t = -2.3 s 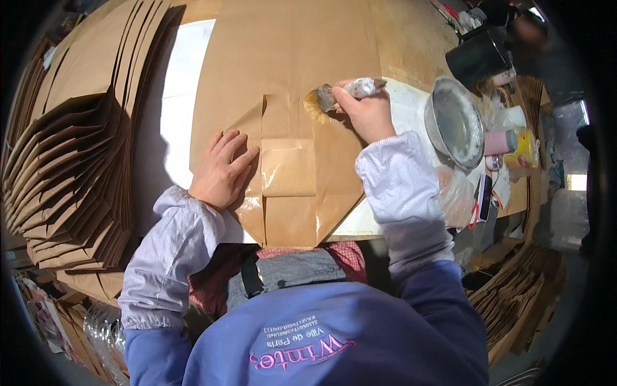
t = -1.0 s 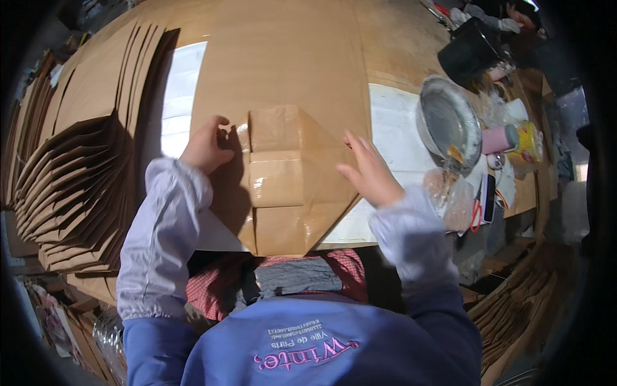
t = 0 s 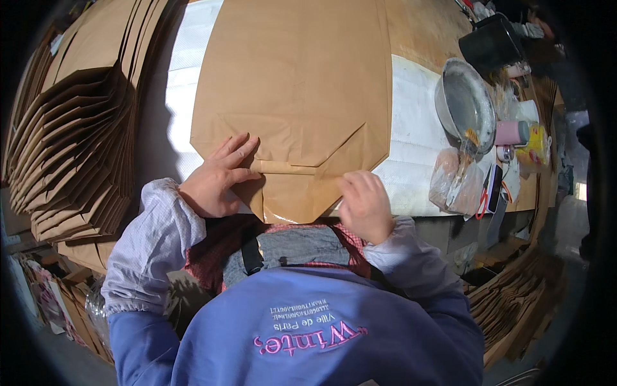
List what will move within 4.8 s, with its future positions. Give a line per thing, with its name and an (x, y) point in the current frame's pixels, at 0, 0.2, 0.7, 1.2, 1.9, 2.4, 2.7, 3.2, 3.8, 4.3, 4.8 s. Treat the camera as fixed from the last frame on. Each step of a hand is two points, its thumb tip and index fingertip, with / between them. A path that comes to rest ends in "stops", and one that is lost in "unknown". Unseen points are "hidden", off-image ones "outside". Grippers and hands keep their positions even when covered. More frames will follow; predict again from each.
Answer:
brown paper bag: (294, 87) (294, 82) (294, 84) (294, 78) (296, 71) (294, 49) (130, 5) (73, 50) (89, 33) stops
brown paper bag: hidden (294, 204) (294, 204) (294, 204) (294, 204) (294, 204) (294, 204) (302, 55) (305, 78) (301, 84) (298, 86)
left hand: (231, 198)/(248, 175) (232, 183)/(237, 167) (252, 137)/(237, 142) (280, 164)/(282, 127) (266, 157)/(229, 109) (301, 143)/(296, 127) (124, 58)/(127, 57) (40, 130)/(42, 117) (231, 139)/(218, 126) (223, 128)/(227, 120) (276, 187)/(268, 131)
right hand: (350, 197)/(341, 181) (346, 186)/(348, 178) (329, 145)/(345, 151) (298, 153)/(314, 121) (300, 177)/(316, 125) (356, 154)/(363, 128) (322, 178)/(320, 165) (307, 170)/(305, 158) (358, 151)/(369, 138) (364, 136)/(358, 127) (289, 188)/(301, 134)

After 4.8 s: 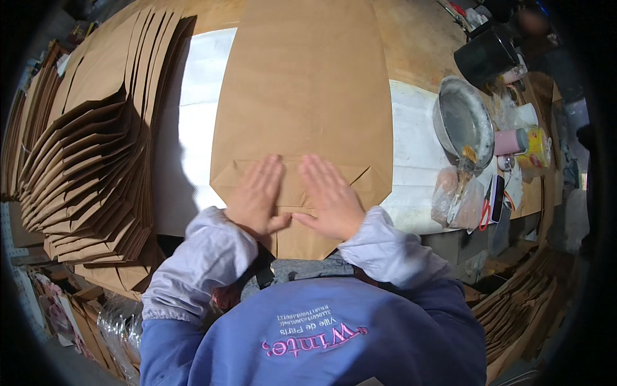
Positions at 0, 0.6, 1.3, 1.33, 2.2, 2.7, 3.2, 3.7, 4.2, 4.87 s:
brown paper bag: (303, 116) (306, 108) (304, 107) (303, 109) (300, 113) (301, 112) (303, 112) (302, 115) (302, 118) (303, 101)
left hand: (286, 215)/(276, 163) (280, 152)/(268, 132) (281, 144)/(287, 131) (284, 144)/(287, 131) (313, 147)/(305, 140) (317, 147)/(310, 139) (301, 132)/(295, 129) (303, 198)/(305, 191) (250, 195)/(247, 176) (264, 181)/(259, 174)
right hand: (298, 215)/(307, 165) (347, 162)/(351, 142) (302, 175)/(302, 158) (306, 167)/(307, 153) (335, 166)/(338, 154) (333, 193)/(334, 190) (333, 205)/(336, 197) (338, 211)/(330, 190) (370, 191)/(356, 167) (350, 169)/(353, 166)

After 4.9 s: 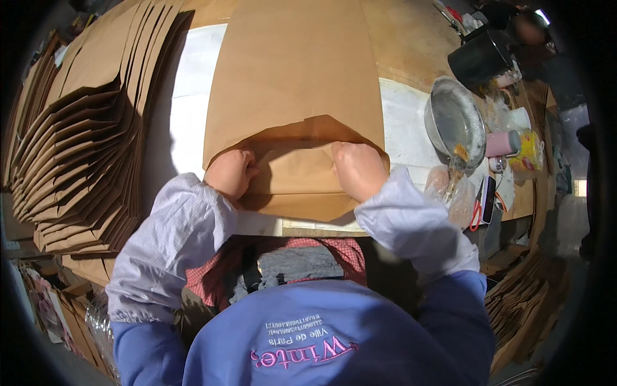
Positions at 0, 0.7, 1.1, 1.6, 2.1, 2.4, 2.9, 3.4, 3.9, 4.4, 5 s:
glue brush with wrapped handle: (455, 173) (471, 138) (471, 162) (384, 165) (318, 170) (354, 185) (298, 178) (372, 167) (307, 175) (391, 123) (325, 119)
brown paper bag: (295, 96) (300, 92) (306, 93) (295, 101) (287, 107) (288, 108) (289, 111) (291, 111) (290, 115) (290, 108) (290, 115)
left hand: (253, 175)/(248, 168) (243, 210)/(242, 166) (247, 218)/(242, 144) (266, 218)/(259, 126) (265, 211)/(261, 138) (265, 207)/(257, 141) (252, 209)/(240, 186) (252, 165)/(248, 164) (262, 157)/(246, 153) (261, 157)/(261, 158) (241, 158)/(230, 127)
right hand: (340, 164)/(343, 162) (466, 135)/(467, 135) (470, 166)/(470, 156) (389, 163)/(383, 158) (308, 163)/(309, 165) (350, 183)/(350, 187) (297, 186)/(287, 172) (366, 160)/(363, 158) (293, 175)/(295, 174) (416, 135)/(395, 116) (354, 120)/(330, 115)

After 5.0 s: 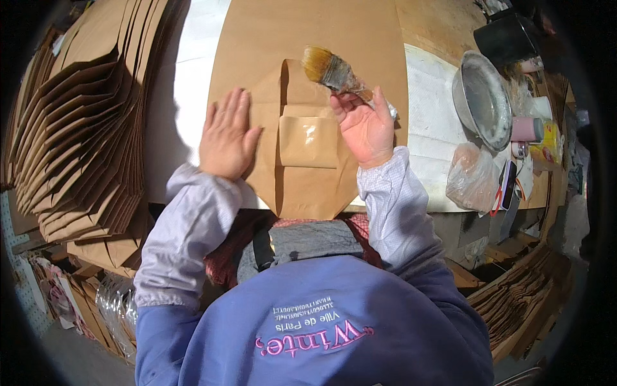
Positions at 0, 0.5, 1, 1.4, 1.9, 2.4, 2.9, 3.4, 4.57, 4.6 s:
glue brush with wrapped handle: (349, 83) (336, 76) (364, 193) (334, 218) (333, 230) (332, 219) (367, 78) (291, 80) (480, 154) (480, 154)
brown paper bag: (308, 77) (310, 60) (310, 64) (310, 67) (308, 75) (313, 74) (310, 68) (305, 63) (313, 72) (312, 75)
left hand: (254, 124)/(242, 91) (282, 147)/(274, 100) (280, 134)/(279, 94) (275, 119)/(277, 95) (275, 115)/(279, 96) (268, 114)/(275, 98) (266, 137)/(275, 116) (270, 141)/(260, 122) (240, 119)/(243, 110) (239, 120)/(244, 112)
right hand: (381, 86)/(355, 79) (360, 72)/(335, 67) (366, 207)/(357, 189) (326, 232)/(318, 217) (338, 240)/(327, 230) (328, 230)/(320, 211) (360, 76)/(359, 75) (285, 78)/(294, 85) (371, 121)/(369, 115) (373, 123)/(371, 116)

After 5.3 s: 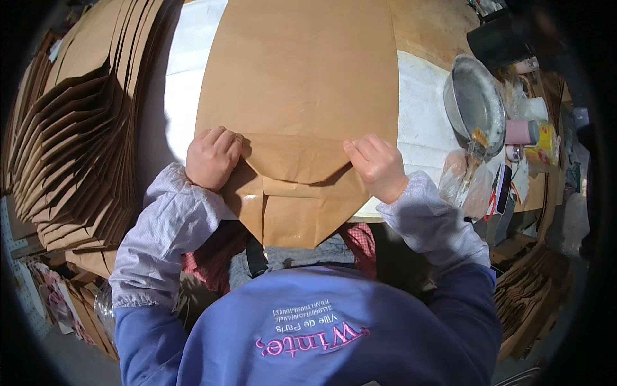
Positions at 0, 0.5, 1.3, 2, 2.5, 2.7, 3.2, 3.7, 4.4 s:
brown paper bag: (301, 96) (298, 101) (300, 90) (300, 82) (299, 68) (303, 63) (320, 53) stops
left hand: (234, 146)/(238, 135) (235, 191)/(255, 168) (251, 169)/(240, 166) (263, 140)/(243, 136) (289, 194)/(265, 131) (255, 189)/(229, 141) (194, 177)/(183, 155) (187, 176)/(177, 152) (184, 170)/(174, 148)
right hand: (357, 158)/(350, 144) (368, 196)/(337, 174) (344, 176)/(351, 176) (335, 147)/(353, 151) (305, 187)/(324, 138) (316, 195)/(334, 154) (333, 194)/(341, 179) (489, 231)/(485, 236) (485, 230)/(480, 226)

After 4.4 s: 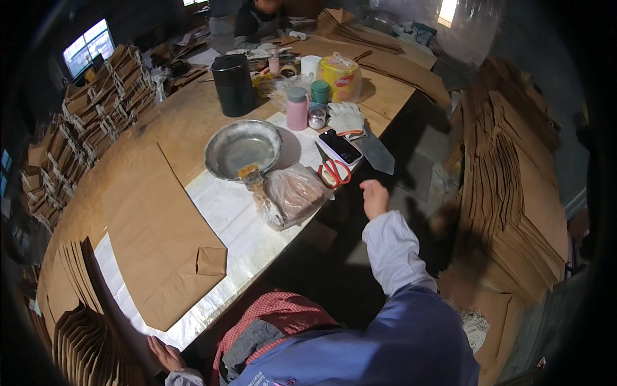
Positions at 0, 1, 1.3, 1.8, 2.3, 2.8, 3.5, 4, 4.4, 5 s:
brown paper bag: (157, 232) (157, 232) (157, 232) (157, 232) (159, 231) (147, 221) (58, 318) (68, 323) (74, 333) (74, 351)
stack of brown paper bags: (82, 333) (82, 333) (82, 333) (82, 333) (82, 333) (82, 333) (82, 333) (100, 369) (104, 375) (92, 374)
left hand: (165, 345)/(151, 336) (170, 348)/(152, 334) (178, 348)/(155, 335) (189, 353)/(165, 339) (188, 351)/(165, 336) (65, 338)/(58, 335) (97, 377)/(85, 373) outside/(101, 384) outside outside/(82, 384)
right hand: (367, 181)/(363, 184) (246, 293)/(233, 259) (243, 289)/(237, 253) (235, 298)/(221, 270) (213, 314)/(197, 285) (198, 278)/(183, 275) (74, 357)/(74, 352) (90, 356)/(82, 354) (101, 371)/(81, 361) outside/(106, 384)

